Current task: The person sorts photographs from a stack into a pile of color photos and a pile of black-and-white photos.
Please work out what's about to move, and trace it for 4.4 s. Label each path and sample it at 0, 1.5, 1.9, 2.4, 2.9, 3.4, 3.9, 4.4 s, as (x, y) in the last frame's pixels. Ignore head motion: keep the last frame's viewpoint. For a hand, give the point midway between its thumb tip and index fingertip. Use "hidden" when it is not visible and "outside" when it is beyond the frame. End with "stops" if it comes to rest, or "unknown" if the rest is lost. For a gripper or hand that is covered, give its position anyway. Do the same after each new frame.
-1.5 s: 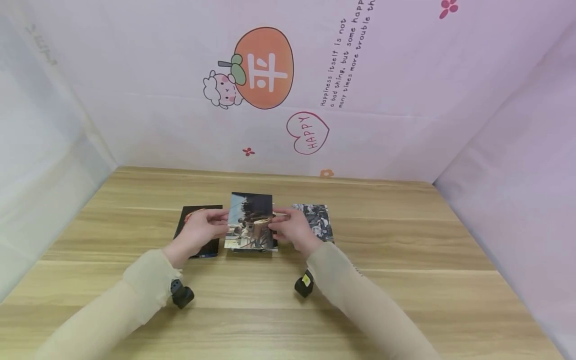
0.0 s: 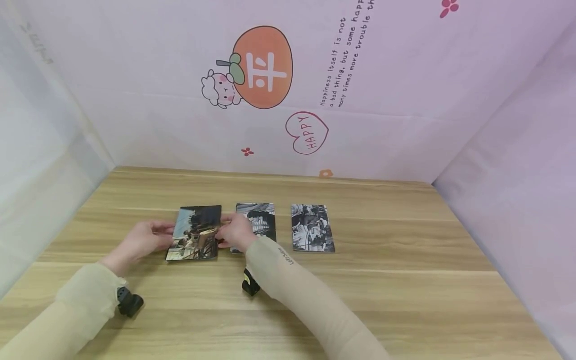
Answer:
left hand: (181, 234) (179, 228) (190, 225) (211, 225) (247, 222) (277, 226) (293, 226) (299, 225)
right hand: (223, 228) (222, 221) (238, 220) (267, 222) (294, 225) (318, 225) (333, 223) (337, 222)

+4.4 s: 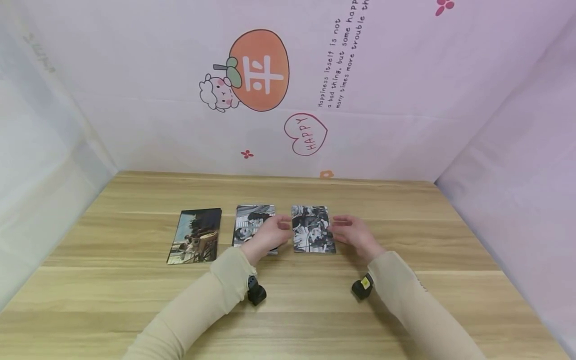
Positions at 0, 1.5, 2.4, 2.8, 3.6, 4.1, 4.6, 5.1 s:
high-contrast black-and-white photo: (312, 229) (313, 228) (311, 229) (299, 229) (262, 224) (255, 227) stops
left hand: (299, 226) (303, 227) (296, 226) (284, 224) (247, 222) (242, 224) stops
right hand: (337, 223) (340, 220) (336, 222) (323, 222) (288, 216) (281, 219) (278, 221) (277, 222)

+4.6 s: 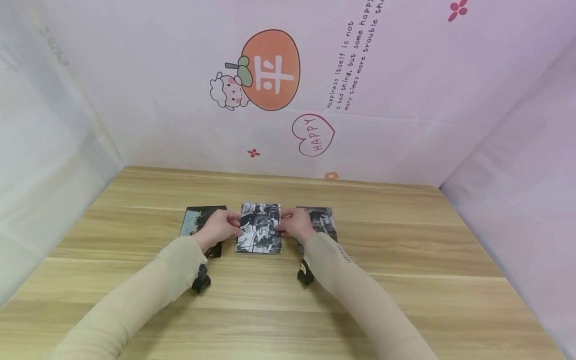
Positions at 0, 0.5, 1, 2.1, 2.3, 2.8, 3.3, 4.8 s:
left hand: (248, 224) (249, 226) (248, 221) (299, 219) (303, 219) (307, 221) (308, 223) (296, 220)
right hand: (283, 221) (282, 222) (282, 217) (331, 216) (338, 216) (348, 219) (344, 222) (333, 222)

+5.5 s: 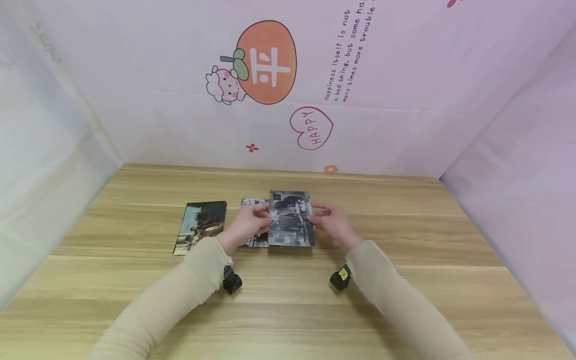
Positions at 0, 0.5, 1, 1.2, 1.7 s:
gray-toned black-and-white photo: (291, 218) (274, 218) (262, 220) stops
left hand: (277, 211) (260, 211) (251, 214) stops
right hand: (315, 212) (298, 211) (283, 213) stops

